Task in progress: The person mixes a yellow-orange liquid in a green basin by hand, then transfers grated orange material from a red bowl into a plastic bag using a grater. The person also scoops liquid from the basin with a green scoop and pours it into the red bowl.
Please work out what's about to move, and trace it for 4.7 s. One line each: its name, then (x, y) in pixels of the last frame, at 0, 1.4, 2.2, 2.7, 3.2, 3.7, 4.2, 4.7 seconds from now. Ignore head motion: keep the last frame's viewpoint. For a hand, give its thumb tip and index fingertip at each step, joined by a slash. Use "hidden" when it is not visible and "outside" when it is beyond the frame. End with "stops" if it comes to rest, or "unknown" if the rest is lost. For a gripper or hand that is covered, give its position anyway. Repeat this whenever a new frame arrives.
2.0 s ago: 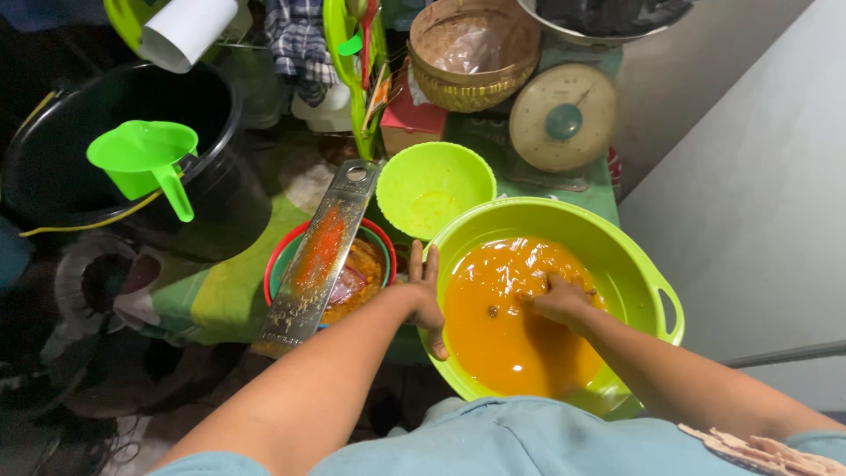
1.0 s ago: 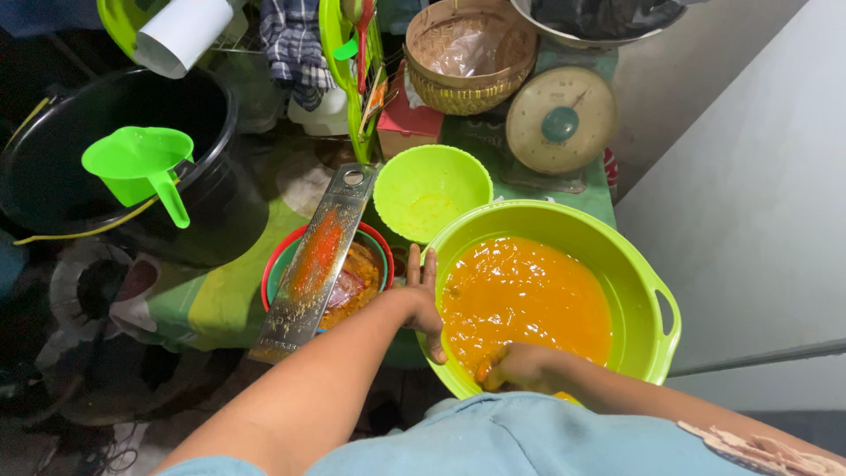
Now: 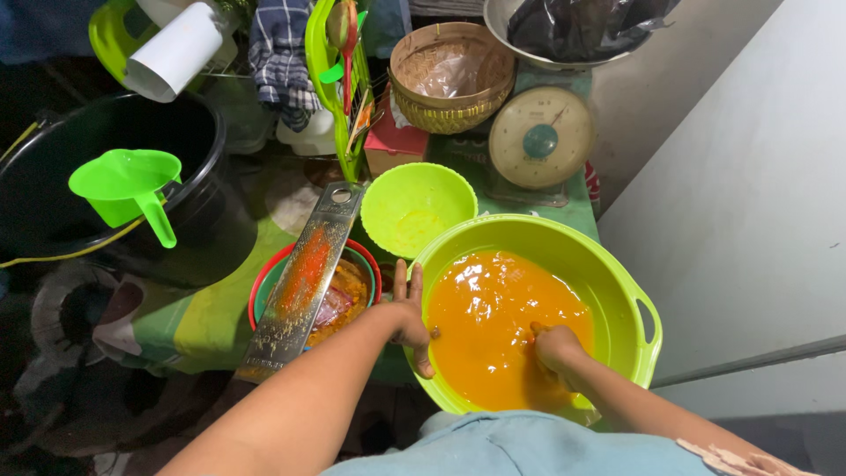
clump of brown-orange pulp: hidden (540, 335) hidden hidden hidden hidden (506, 375) (528, 346)
right hand: (541, 335)/(529, 330) (544, 341)/(542, 347) (514, 312)/(517, 313) (463, 338)/(456, 301) (507, 361)/(506, 340) (517, 396)/(521, 380) (506, 354)/(496, 360) (526, 338)/(521, 338)

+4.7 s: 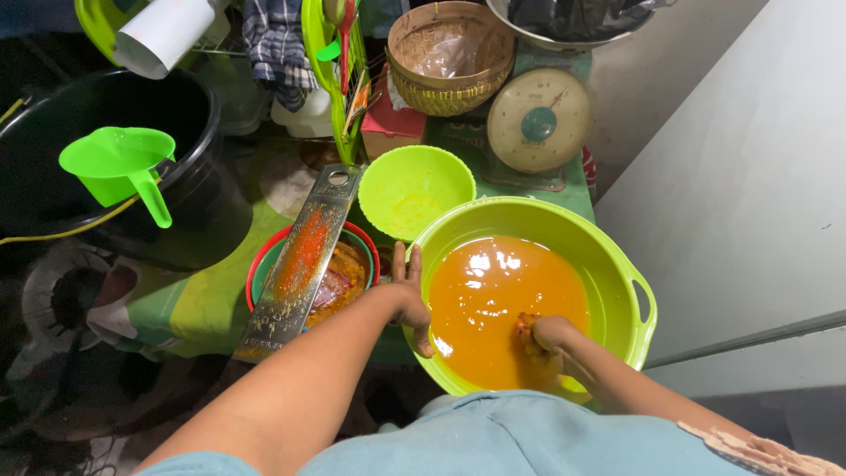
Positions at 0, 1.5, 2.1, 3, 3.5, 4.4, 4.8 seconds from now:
clump of brown-orange pulp: (526, 329) (530, 324) hidden hidden hidden (496, 352) (511, 341)
right hand: (525, 322)/(520, 322) (525, 321)/(524, 340) (528, 328)/(523, 339) (515, 313)/(497, 274) (542, 340)/(537, 308) (503, 335)/(489, 340) (507, 337)/(498, 336)

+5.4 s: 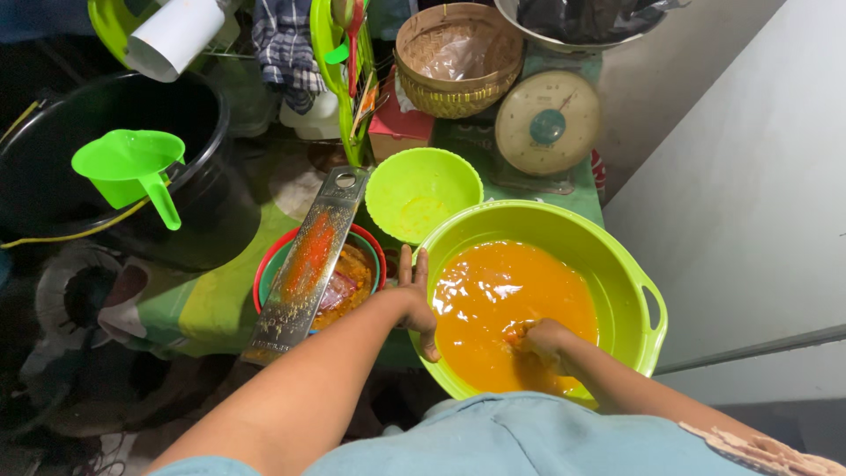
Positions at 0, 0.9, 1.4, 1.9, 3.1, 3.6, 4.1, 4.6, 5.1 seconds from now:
clump of brown-orange pulp: (518, 336) (526, 325) hidden hidden (489, 372) (513, 321) (519, 324) stops
right hand: (512, 341)/(507, 340) (519, 326)/(523, 341) (522, 297)/(534, 274) (498, 286)/(512, 272) (479, 376)/(467, 381) (507, 315)/(500, 316) (519, 303)/(531, 327) (524, 313)/(519, 327) (521, 316)/(518, 319)

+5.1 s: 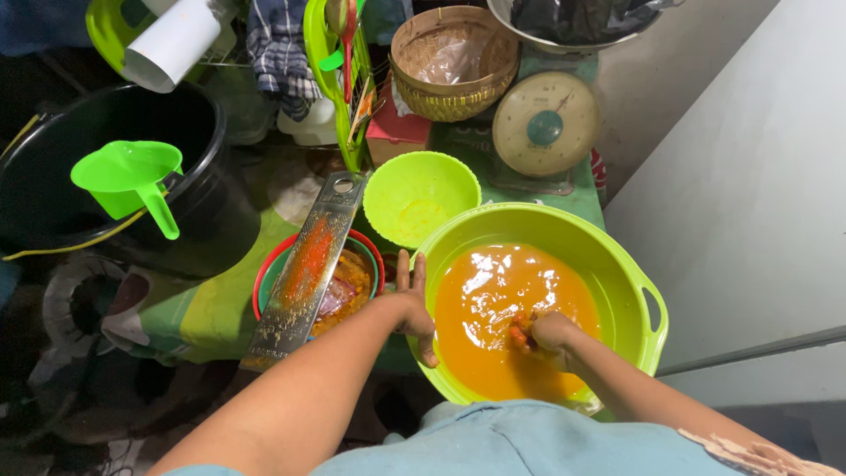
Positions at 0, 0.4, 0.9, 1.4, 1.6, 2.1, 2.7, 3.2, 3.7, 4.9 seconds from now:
right hand: (521, 320)/(517, 324) (515, 306)/(529, 335) (524, 325)/(520, 338) (518, 326)/(509, 333) (523, 329)/(516, 336) (532, 312)/(528, 323) (530, 320)/(526, 328) (510, 310)/(495, 304) (473, 329)/(459, 294) (521, 389)/(526, 371)

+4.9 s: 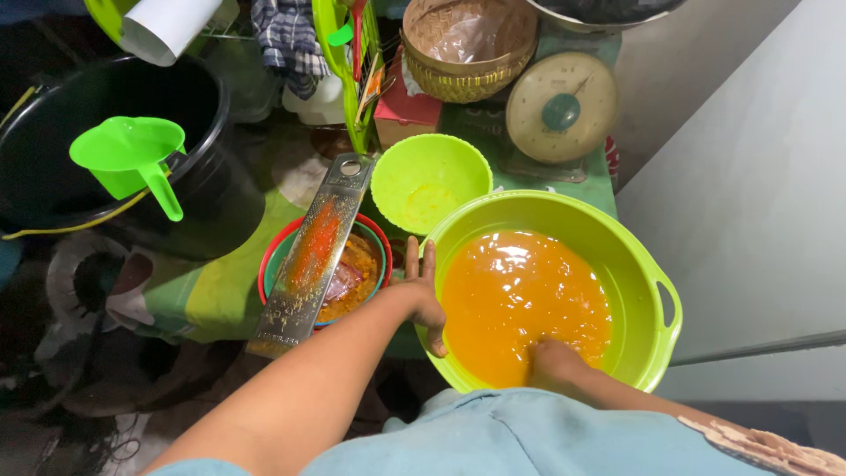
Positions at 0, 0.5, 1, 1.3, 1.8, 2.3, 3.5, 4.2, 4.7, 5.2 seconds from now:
clump of brown-orange pulp: hidden (506, 339) (524, 321) (521, 325) (519, 316) (527, 322) hidden hidden hidden hidden
right hand: (529, 379)/(534, 361) (508, 326)/(496, 331) (518, 313)/(515, 319) (516, 315)/(514, 320) (513, 309)/(523, 331) (520, 313)/(517, 326) (515, 285)/(531, 266) (486, 284)/(499, 268) (470, 342)/(475, 323) (493, 384)/(491, 373)

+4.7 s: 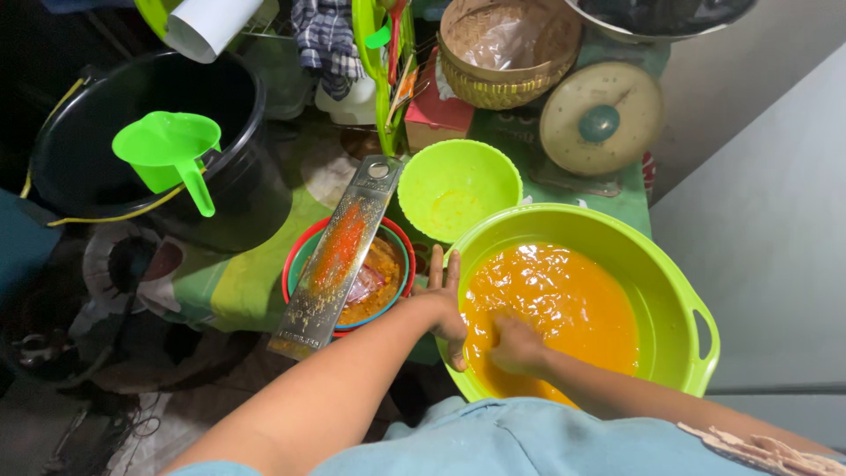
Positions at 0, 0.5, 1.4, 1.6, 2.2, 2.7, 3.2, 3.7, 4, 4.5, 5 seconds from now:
right hand: (491, 353)/(496, 334) (512, 400)/(511, 387) (538, 333)/(526, 331) (538, 325)/(534, 342) (544, 347)/(532, 345) (524, 344)/(522, 352) (535, 336)/(541, 353) (543, 326)/(532, 318) (503, 331)/(494, 308) (520, 331)/(508, 294) (566, 354)/(564, 334)

